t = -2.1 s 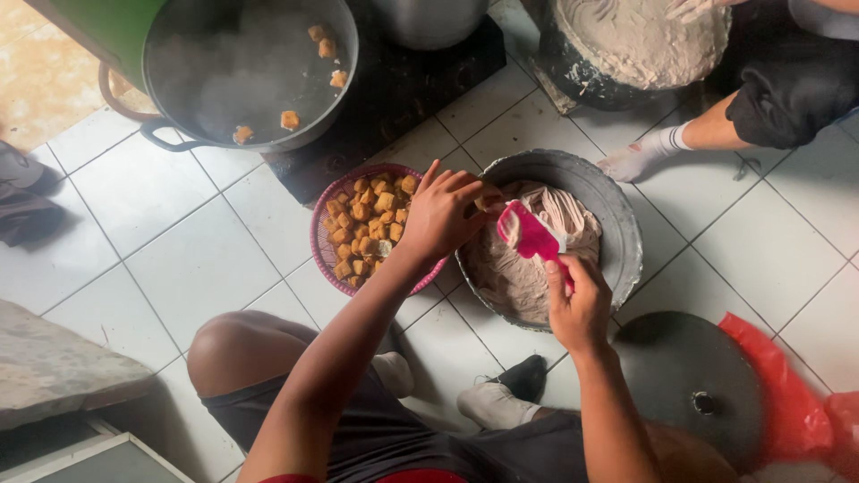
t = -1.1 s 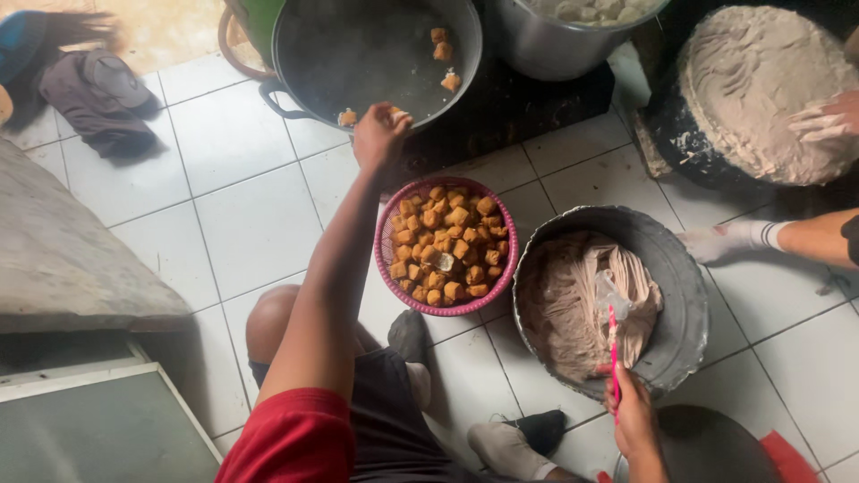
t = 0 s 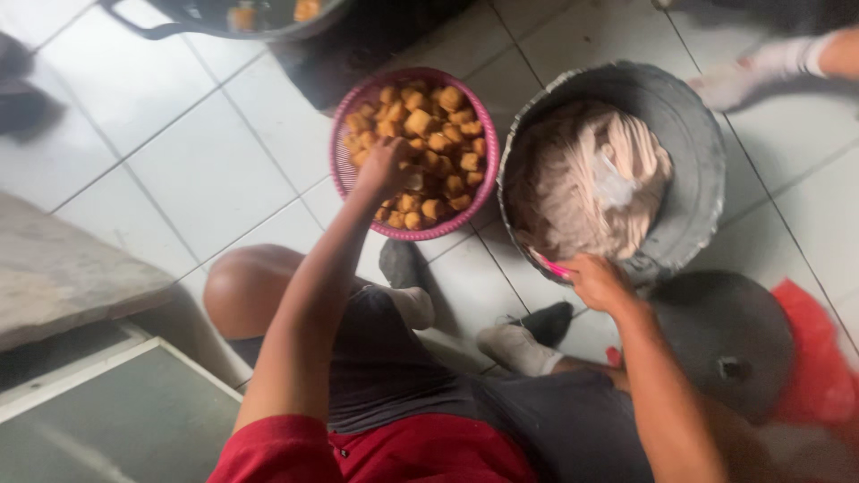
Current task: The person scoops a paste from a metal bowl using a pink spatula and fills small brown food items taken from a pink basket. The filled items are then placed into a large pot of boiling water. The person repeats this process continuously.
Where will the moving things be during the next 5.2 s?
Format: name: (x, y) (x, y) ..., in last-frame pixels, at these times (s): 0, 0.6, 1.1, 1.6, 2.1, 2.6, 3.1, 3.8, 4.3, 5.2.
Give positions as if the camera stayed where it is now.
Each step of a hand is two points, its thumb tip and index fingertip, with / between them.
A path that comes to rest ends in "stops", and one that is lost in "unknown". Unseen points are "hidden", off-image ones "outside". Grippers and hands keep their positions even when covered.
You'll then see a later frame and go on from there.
pink spatula: (553, 266) (609, 218) (633, 224) (621, 210) (622, 209) (610, 225) (622, 207) (624, 206) (614, 224) (577, 235)
fried tofu cube: hidden (550, 197) (586, 227) (593, 222) (594, 231) (573, 177) (598, 191) (579, 182) (558, 163) (523, 131)
left hand: (417, 173)/(408, 148) (537, 185)/(542, 181) (577, 224)/(587, 212) (587, 241)/(584, 219) (572, 216)/(581, 216) (576, 185)/(568, 188) (574, 196)/(592, 193) (595, 200)/(591, 174) (565, 175)/(580, 141) (524, 139)/(522, 116)
right hand: (571, 275)/(561, 266) (578, 235)/(581, 228) (592, 239)/(600, 226) (596, 231)/(597, 230) (612, 237)/(607, 238) (627, 238)/(585, 238) (621, 240)/(604, 232) (629, 237)/(638, 231) (642, 263)/(651, 255) (587, 247)/(560, 251)

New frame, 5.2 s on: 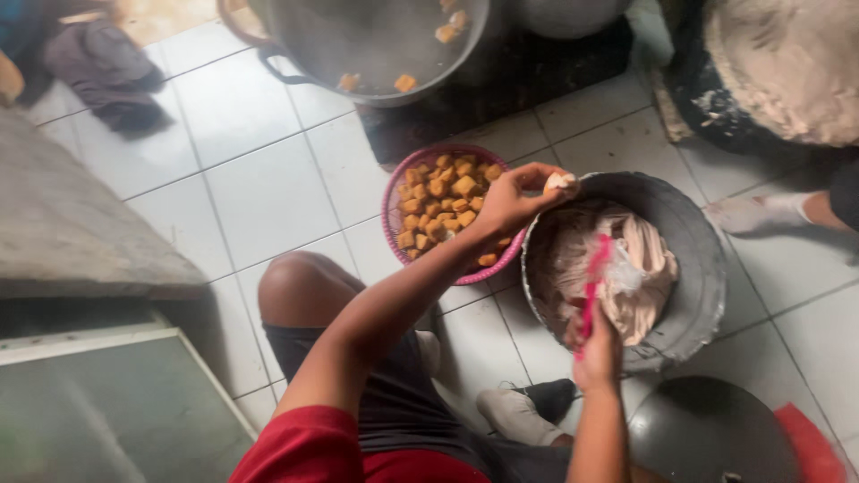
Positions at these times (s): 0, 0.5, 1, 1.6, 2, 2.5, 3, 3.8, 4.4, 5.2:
pink spatula: (592, 288) (645, 353) (577, 312) (556, 313) (600, 295) (628, 276) (618, 292) (635, 278) (646, 291) (590, 296)
fried tofu cube: (560, 184) (407, 75) hidden hidden hidden hidden hidden hidden hidden hidden
fried tofu cube: hidden hidden hidden hidden hidden (586, 279) (584, 242) (619, 261) (593, 212) (639, 237)
left hand: (560, 189)/(560, 172) (419, 71)/(397, 48) (475, 227)/(479, 206) (463, 248)/(466, 234) (503, 253)/(505, 244) (578, 285)/(591, 272) (586, 249)/(588, 252) (606, 281)/(617, 243) (596, 223)/(604, 195) (629, 251)/(623, 231)
right hand: (600, 301)/(575, 302) (652, 362)/(624, 359) (599, 336)/(596, 328) (567, 326)/(562, 316) (587, 305)/(584, 306) (606, 289)/(601, 286) (631, 300)/(596, 300) (632, 302)/(629, 297) (642, 316)/(639, 313) (604, 311)/(578, 313)

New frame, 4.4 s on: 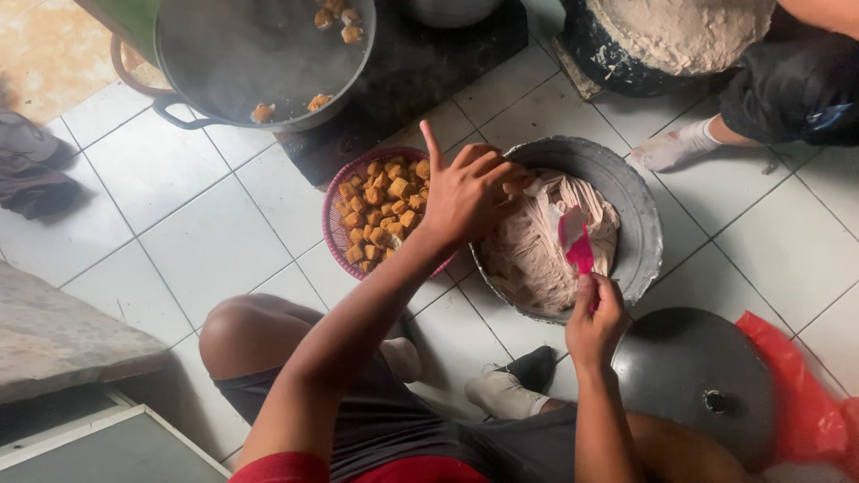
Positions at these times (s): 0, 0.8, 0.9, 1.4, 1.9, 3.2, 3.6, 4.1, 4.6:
pink spatula: (580, 252) (534, 269) (549, 270) (555, 286) (530, 280) (537, 264) (558, 272) (562, 265) (564, 260)
fried tofu cube: (511, 189) (555, 203) (516, 185) (277, 116) hidden hidden hidden hidden hidden
fried tofu cube: hidden hidden hidden hidden hidden (503, 267) (529, 277) (528, 274) (517, 246)
left hand: (517, 199)/(517, 171) (549, 218)/(541, 201) (515, 196)/(516, 191) (287, 115)/(287, 126) (379, 186)/(376, 184) (496, 267)/(505, 258) (524, 281)/(530, 269) (532, 280)/(532, 273) (522, 244)/(520, 246)
right hand: (581, 276)/(579, 274) (548, 280)/(527, 288) (560, 281)/(537, 291) (567, 290)/(544, 300) (543, 298)/(541, 287) (525, 282)/(521, 280) (539, 287)/(538, 280) (538, 276)/(539, 274) (553, 271)/(540, 279)

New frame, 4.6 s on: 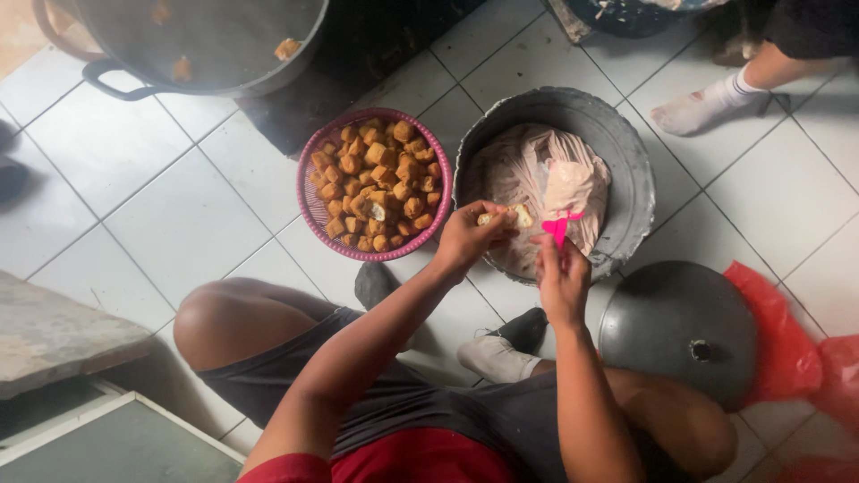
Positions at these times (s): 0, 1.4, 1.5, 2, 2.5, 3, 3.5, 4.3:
pink spatula: (557, 228) (554, 234) (542, 235) (523, 246) (513, 256) (555, 259) (546, 241) (510, 255)
fried tofu cube: (507, 216) (492, 189) (495, 189) (517, 193) (503, 176) (276, 110) hidden hidden
left hand: (512, 214)/(510, 216) (488, 198)/(497, 173) (490, 194)/(498, 172) (514, 212)/(515, 181) (506, 196)/(504, 171) (282, 117)/(268, 113) (292, 105)/(288, 108) (366, 203)/(369, 187)
right hand: (546, 241)/(533, 250) (562, 253)/(562, 251) (554, 255)/(561, 250) (541, 257)/(517, 265) (522, 262)/(499, 272) (563, 272)/(540, 280) (549, 260)/(539, 263) (524, 264)/(520, 253)

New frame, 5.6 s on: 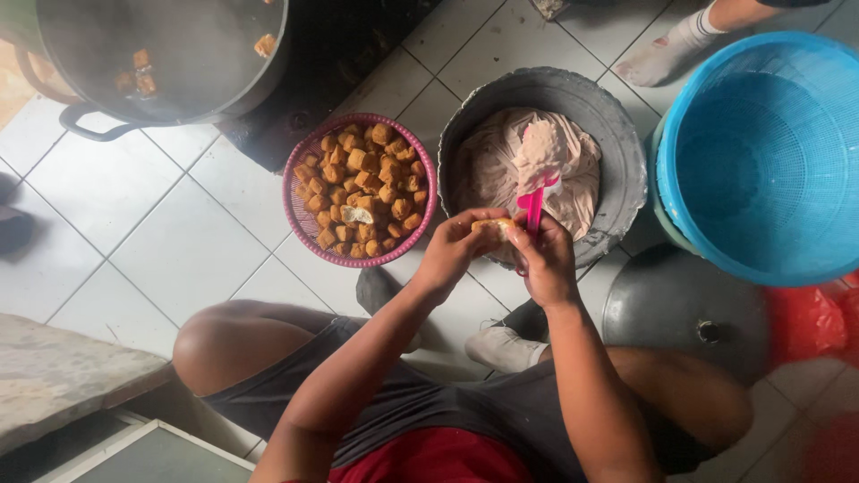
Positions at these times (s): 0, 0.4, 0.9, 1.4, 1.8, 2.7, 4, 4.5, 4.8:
pink spatula: (533, 203) (527, 234) (539, 217) (543, 210) (556, 217) (481, 235) (528, 239) (513, 241) (512, 234)
fried tofu cube: (494, 227) (475, 190) (503, 195) (487, 198) (462, 177) (440, 148) hidden hidden hidden
left hand: (488, 227)/(495, 215) (477, 190)/(478, 193) (498, 220)/(502, 178) (500, 211)/(498, 184) (459, 191)/(461, 158) (444, 167)/(435, 145) (370, 215)/(368, 191) (362, 220)/(357, 199) (352, 205)/(348, 190)
right hand: (515, 228)/(516, 224) (538, 235)/(513, 248) (543, 232)/(538, 229) (544, 231)/(556, 221) (558, 237)/(562, 232) (492, 246)/(478, 254) (536, 251)/(538, 252) (522, 251)/(514, 247) (515, 249)/(508, 247)

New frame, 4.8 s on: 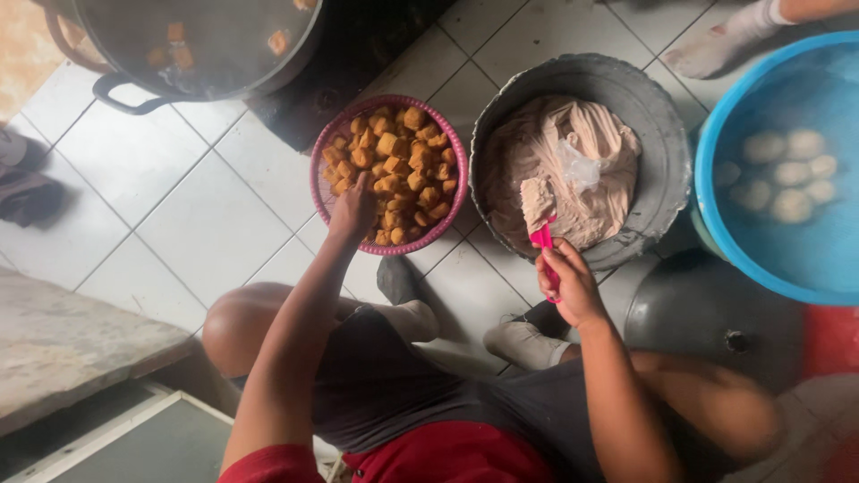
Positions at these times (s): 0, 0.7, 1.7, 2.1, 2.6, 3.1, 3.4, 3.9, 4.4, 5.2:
pink spatula: (542, 236) (563, 227) (583, 220) (596, 215) (598, 229) (589, 248) (595, 248) (623, 275) (568, 240) (529, 240)
fried tofu cube: hidden (525, 235) (540, 207) (528, 180) (539, 187) (613, 149) (479, 130) hidden hidden hidden
left hand: (377, 193)/(373, 178) (513, 229)/(517, 232) (542, 233)/(544, 193) (535, 202)/(527, 167) (539, 209)/(547, 171) (617, 182)/(613, 137) (483, 143)/(467, 118) (228, 70)/(180, 61) (400, 203)/(396, 175) (385, 203)/(379, 191)
right hand: (544, 252)/(536, 249) (551, 243)/(545, 245) (590, 251)/(597, 242) (608, 250)/(612, 240) (614, 265)/(623, 255) (598, 252)/(566, 251) (607, 268)/(585, 270) (638, 285)/(607, 287) (584, 255)/(581, 251) (536, 252)/(530, 248)

